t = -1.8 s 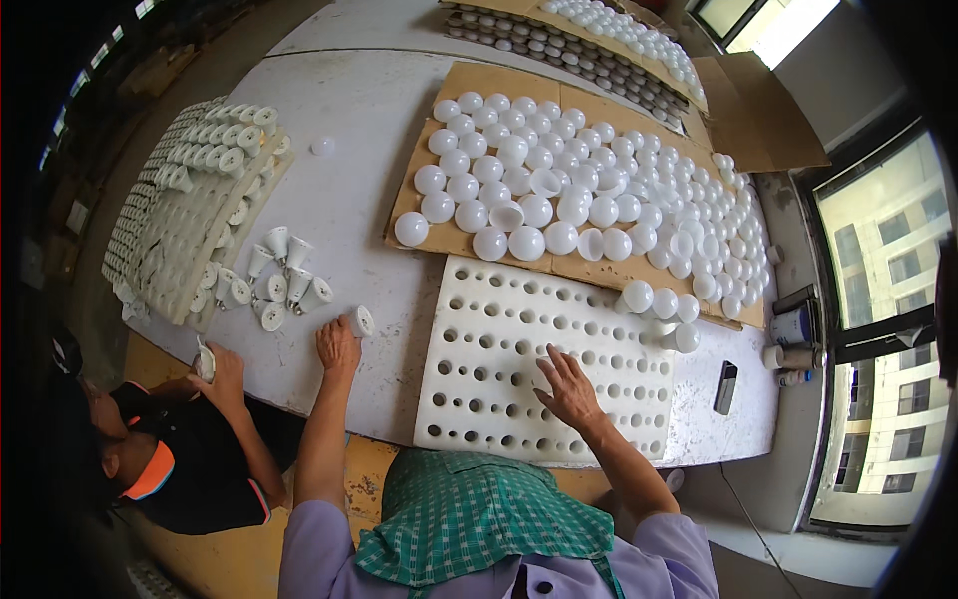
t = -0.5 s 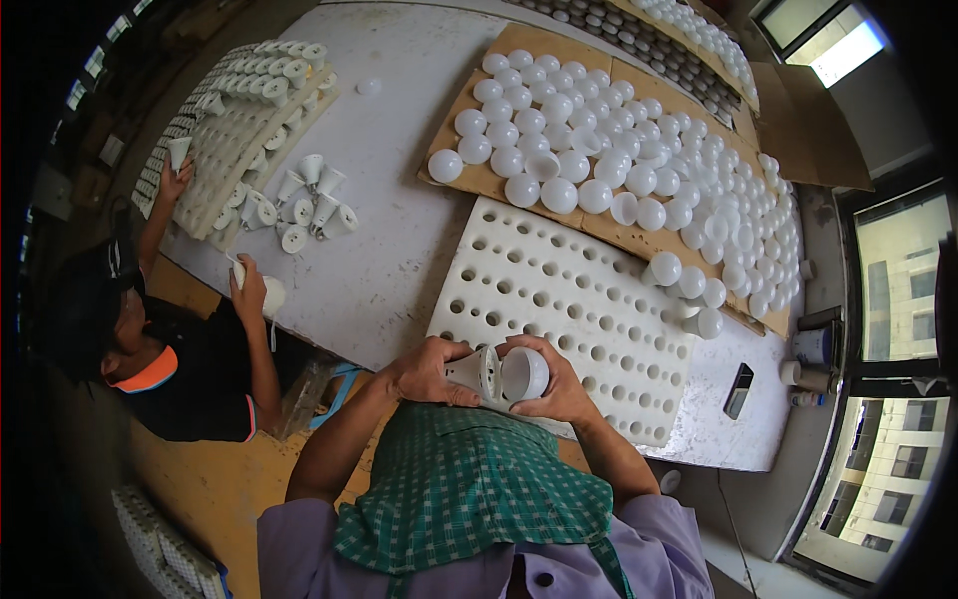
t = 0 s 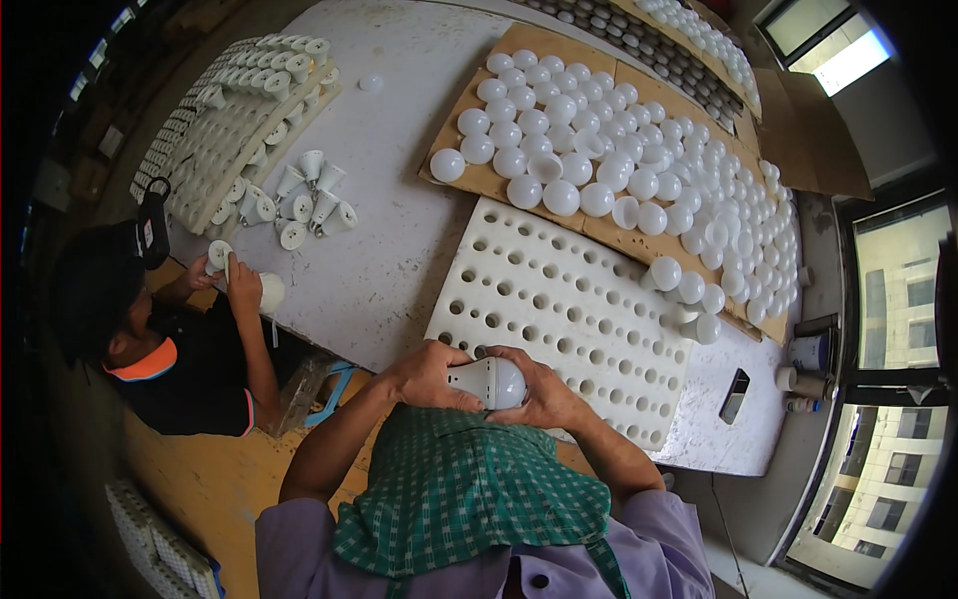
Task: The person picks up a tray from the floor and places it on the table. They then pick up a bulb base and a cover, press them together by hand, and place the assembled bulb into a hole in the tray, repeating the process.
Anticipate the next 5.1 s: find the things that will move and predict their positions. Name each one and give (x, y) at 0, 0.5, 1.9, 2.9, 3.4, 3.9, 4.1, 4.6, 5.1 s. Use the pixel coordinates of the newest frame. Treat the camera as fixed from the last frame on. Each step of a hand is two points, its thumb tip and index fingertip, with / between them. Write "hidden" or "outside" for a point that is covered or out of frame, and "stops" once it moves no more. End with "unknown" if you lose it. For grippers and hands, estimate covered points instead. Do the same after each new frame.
white dome bulb cover: (506, 383) (508, 396) (540, 339) (639, 256) stops
white conical bulb base: (470, 380) (474, 391) (509, 355) hidden hidden (623, 267) stops
white dome bulb cover: (626, 213) (626, 213) (626, 213) (633, 203) (582, 330) (577, 330) (548, 347) (519, 372) (501, 386)
white conical bulb base: (343, 217) (343, 217) (343, 217) (345, 219) (362, 238) (438, 313) (479, 346) (473, 374) (471, 383)
left hand: (474, 412)/(473, 379) (490, 424)/(479, 390) (505, 321)/(515, 355) (364, 255)/(355, 234) (355, 257)/(348, 233) (433, 322)/(452, 302) (475, 372)/(490, 354) (483, 406)/(484, 382) (484, 411)/(477, 386)
right hand: (490, 424)/(491, 352) (484, 420)/(489, 364) (524, 360)/(550, 311) (623, 224)/(639, 191) (570, 346)/(596, 316) (570, 360)/(577, 306) (536, 387)/(540, 322) (503, 414)/(504, 345) (482, 418)/(483, 351)

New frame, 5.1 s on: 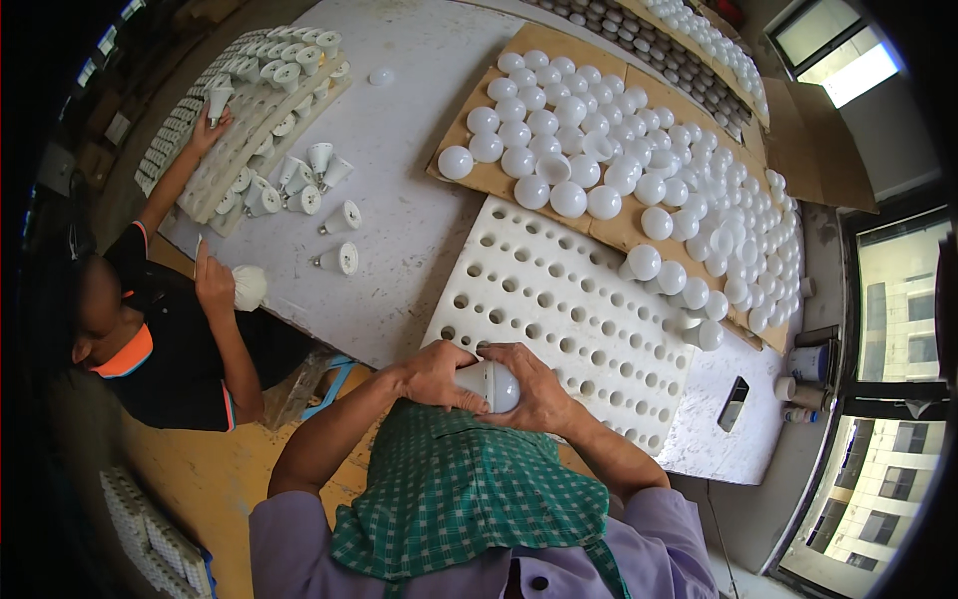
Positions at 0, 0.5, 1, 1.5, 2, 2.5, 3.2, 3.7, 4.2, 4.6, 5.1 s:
white dome bulb cover: (503, 386) (509, 394) (525, 385) (529, 343) (611, 253) (614, 243) stops
white conical bulb base: (473, 382) (481, 385) (500, 373) (492, 349) hidden hidden hidden (598, 257) stops
white dome bulb cover: (531, 192) (531, 192) (531, 192) (531, 192) (531, 192) (531, 192) (583, 239) (566, 343) (538, 377) (515, 388) (506, 404)
white conical bulb base: (340, 259) (340, 259) (340, 259) (340, 259) (340, 259) (340, 259) (337, 253) (396, 301) (490, 374) (481, 385) (477, 395)
left hand: (485, 411)/(478, 385) (497, 410)/(487, 378) (511, 398)/(490, 392) (502, 321)/(510, 362) (452, 232)/(452, 227) (466, 197)/(468, 196) (371, 263)/(363, 225) (401, 320)/(400, 295) (492, 406)/(497, 382) (485, 415)/(485, 391) (490, 427)/(482, 395)
right hand: (483, 418)/(486, 351) (487, 401)/(492, 362) (503, 399)/(507, 366) (505, 379)/(521, 308) (595, 271)/(617, 236) (548, 223)/(550, 189) (584, 244)/(583, 221) (552, 370)/(568, 316) (518, 411)/(531, 346) (501, 422)/(501, 353) (483, 417)/(485, 369)

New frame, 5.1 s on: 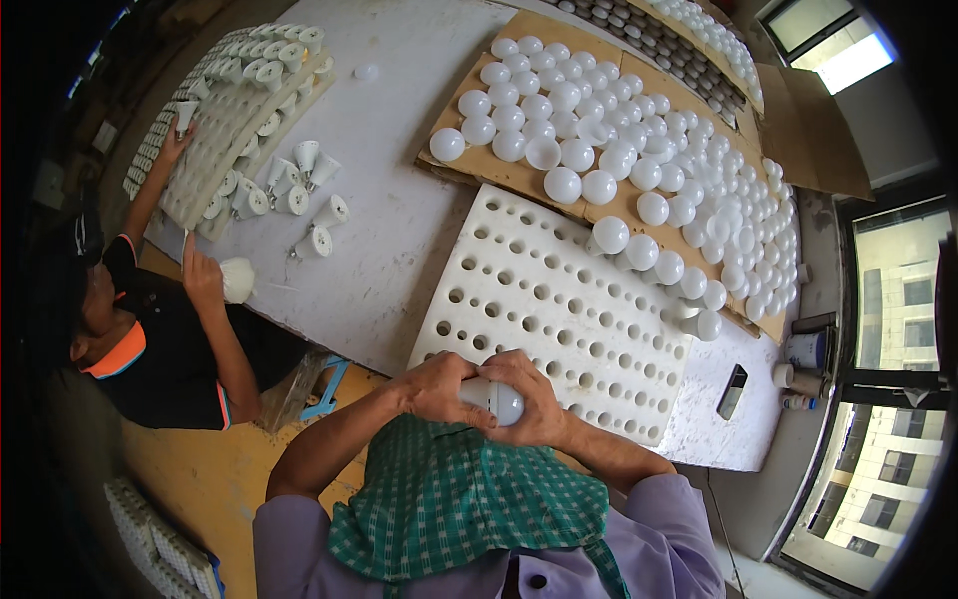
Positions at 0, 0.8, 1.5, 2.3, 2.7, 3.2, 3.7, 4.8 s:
white dome bulb cover: (506, 403) (570, 221) stops
white conical bulb base: (476, 395) hidden hidden (559, 232) (559, 232) (559, 232) (559, 232) hidden
white dome bulb cover: hidden hidden (601, 181) (514, 349) (493, 372) (489, 390) (491, 389) (538, 200)
white conical bulb base: (314, 243) (314, 243) (320, 249) (463, 351) (460, 373) (459, 381) (466, 377) (527, 217)
left hand: (490, 426)/(481, 393) (368, 280)/(358, 262) (321, 271)/(312, 249) (470, 390)/(476, 351) (468, 406)/(465, 366) (483, 404)/(478, 377) (485, 393)/(470, 381) (332, 269)/(320, 237)
right hand: (483, 416)/(484, 368) (565, 240)/(571, 204) (588, 189)/(598, 162) (500, 389)/(499, 319) (487, 409)/(474, 339) (470, 409)/(458, 362) (474, 400)/(467, 366) (545, 189)/(550, 157)

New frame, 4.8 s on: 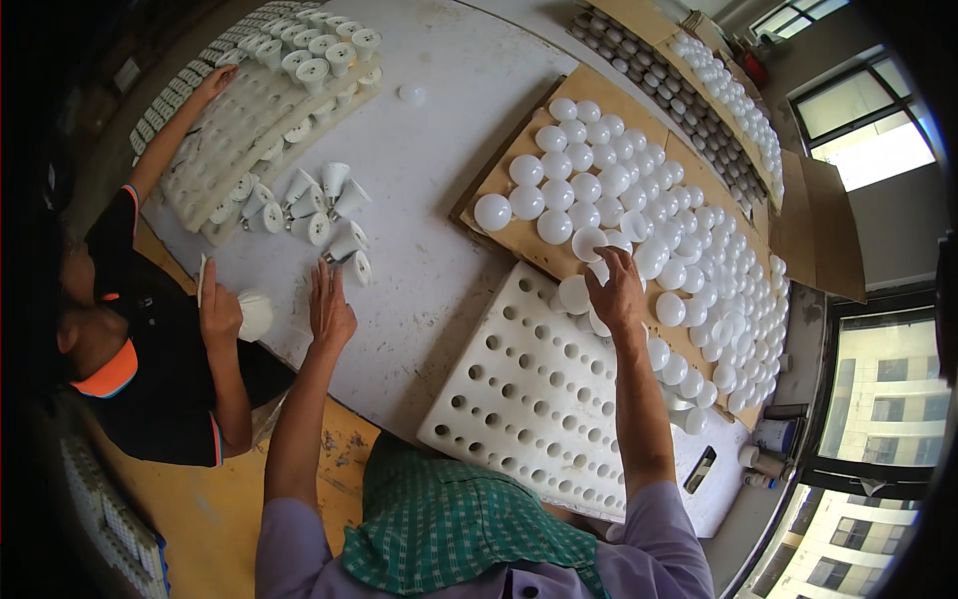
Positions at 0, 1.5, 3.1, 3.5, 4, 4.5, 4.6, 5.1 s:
white dome bulb cover: (590, 243) (550, 459) (508, 468) (542, 279) stops
white conical bulb base: (356, 268) (495, 463) (488, 476) hidden hidden hidden hidden (549, 310)
white dome bulb cover: (493, 211) (493, 211) (493, 211) (493, 211) (495, 215) (583, 378) (581, 405) (555, 469)
white conical bulb base: (346, 240) (346, 240) (346, 240) (346, 240) (382, 254) (434, 302) (460, 343) (529, 482)
left hand: (344, 306)/(336, 271) (490, 490)/(497, 446) (493, 491)/(479, 455) (386, 336)/(372, 308) (372, 285)/(374, 252) (430, 325)/(423, 296) (450, 360)/(451, 329) (498, 489)/(505, 448)
right hand: (582, 280)/(594, 249) (539, 487)/(554, 421) (488, 484)/(502, 454) (536, 298)/(541, 257) (499, 228)/(490, 195) (596, 396)/(576, 345) (582, 433)/(572, 371) (525, 497)/(543, 435)

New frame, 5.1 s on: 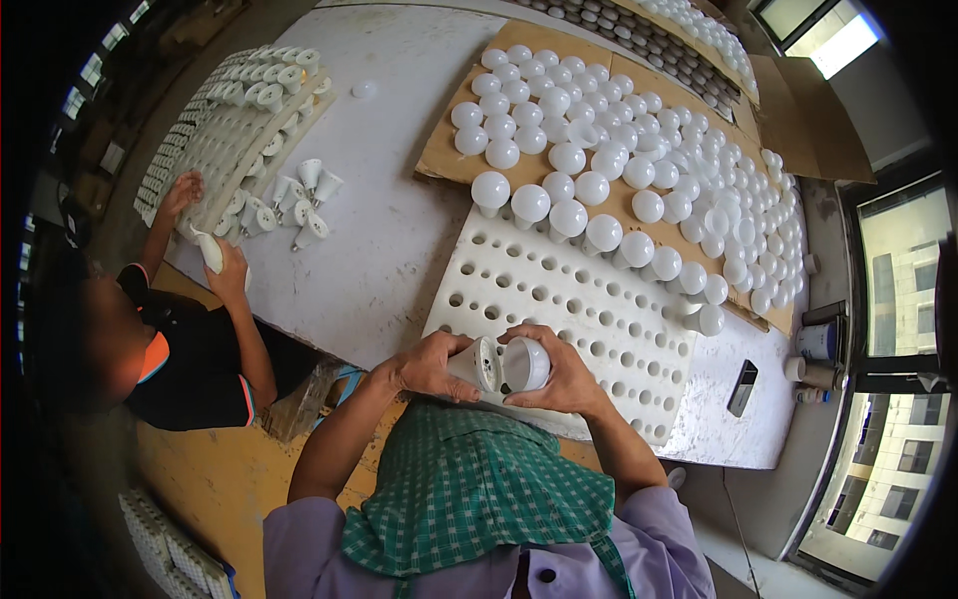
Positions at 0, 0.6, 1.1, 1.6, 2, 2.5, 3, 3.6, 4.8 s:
white dome bulb cover: (524, 364) (506, 382) (505, 393) (517, 409) (537, 373) (684, 308) stops
white conical bulb base: (476, 364) (474, 381) (478, 384) (501, 398) (526, 365) hidden hidden hidden hidden
white dome bulb cover: hidden hidden hidden hidden hidden hidden (716, 235) (619, 363) (554, 376)
white conical bulb base: (311, 228) (311, 228) (311, 228) (311, 228) (311, 228) (311, 228) (311, 228) (329, 236) (505, 370)
left hand: (477, 401)/(486, 363) (481, 412)/(480, 381) (497, 407)/(486, 377) (500, 422)/(490, 391) (521, 383)/(522, 365) (482, 351)/(477, 333) (416, 326)/(410, 310) (323, 260)/(311, 243) (494, 411)/(505, 372)
right hand: (507, 407)/(514, 336) (493, 423)/(492, 350) (488, 406)/(485, 362) (499, 412)/(500, 386) (520, 398)/(533, 350) (669, 318)/(683, 294) (712, 245)/(721, 231) (612, 386)/(614, 344) (545, 412)/(552, 342)

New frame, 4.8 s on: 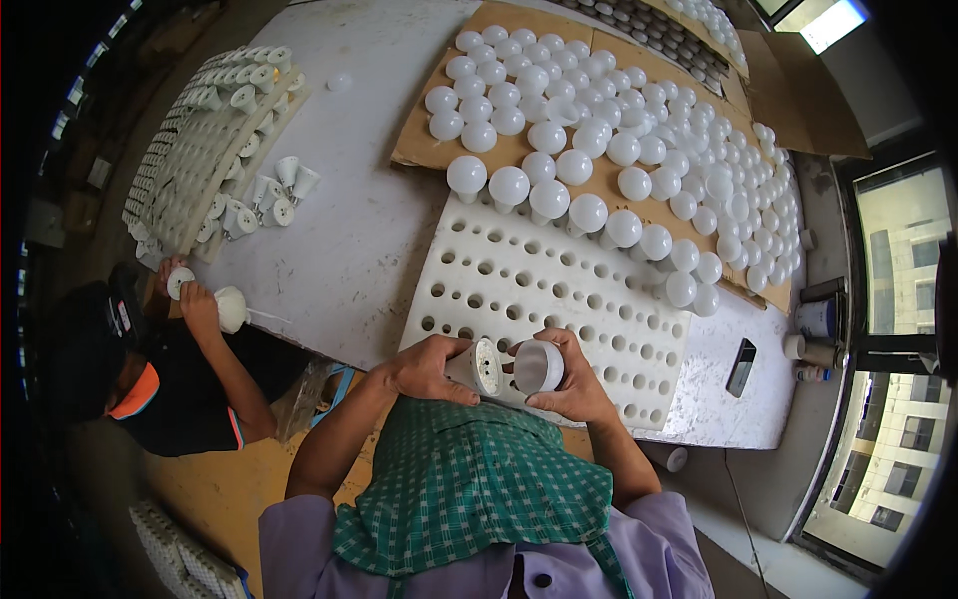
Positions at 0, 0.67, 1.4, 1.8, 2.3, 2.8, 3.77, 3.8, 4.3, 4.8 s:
white dome bulb cover: (537, 367) (505, 378) (516, 387) (560, 342) (652, 269) stops
white conical bulb base: (476, 367) (470, 376) (484, 379) (529, 341) hidden hidden hidden hidden hidden hidden
white dome bulb cover: hidden hidden hidden hidden hidden (638, 185) (538, 340) (535, 342) (506, 360) (495, 366)
white conical bulb base: hidden hidden (292, 227) (292, 227) (292, 227) (292, 227) (464, 330) (466, 334) (463, 360) (459, 365)
left hand: (476, 405)/(488, 364) (470, 409)/(469, 375) (499, 408)/(488, 388) (487, 347)/(480, 333) (378, 286)/(373, 273) (298, 256)/(281, 230) (458, 361)/(474, 332) (463, 366)/(477, 336) (465, 396)/(474, 350) (461, 402)/(461, 364)
right hand: (529, 405)/(535, 331) (493, 416)/(493, 344) (493, 403)/(496, 363) (539, 358)/(563, 318) (642, 262)/(658, 237) (639, 199)/(655, 171) (522, 377)/(533, 308) (517, 379)/(528, 310) (494, 399)/(490, 332) (484, 403)/(479, 335)

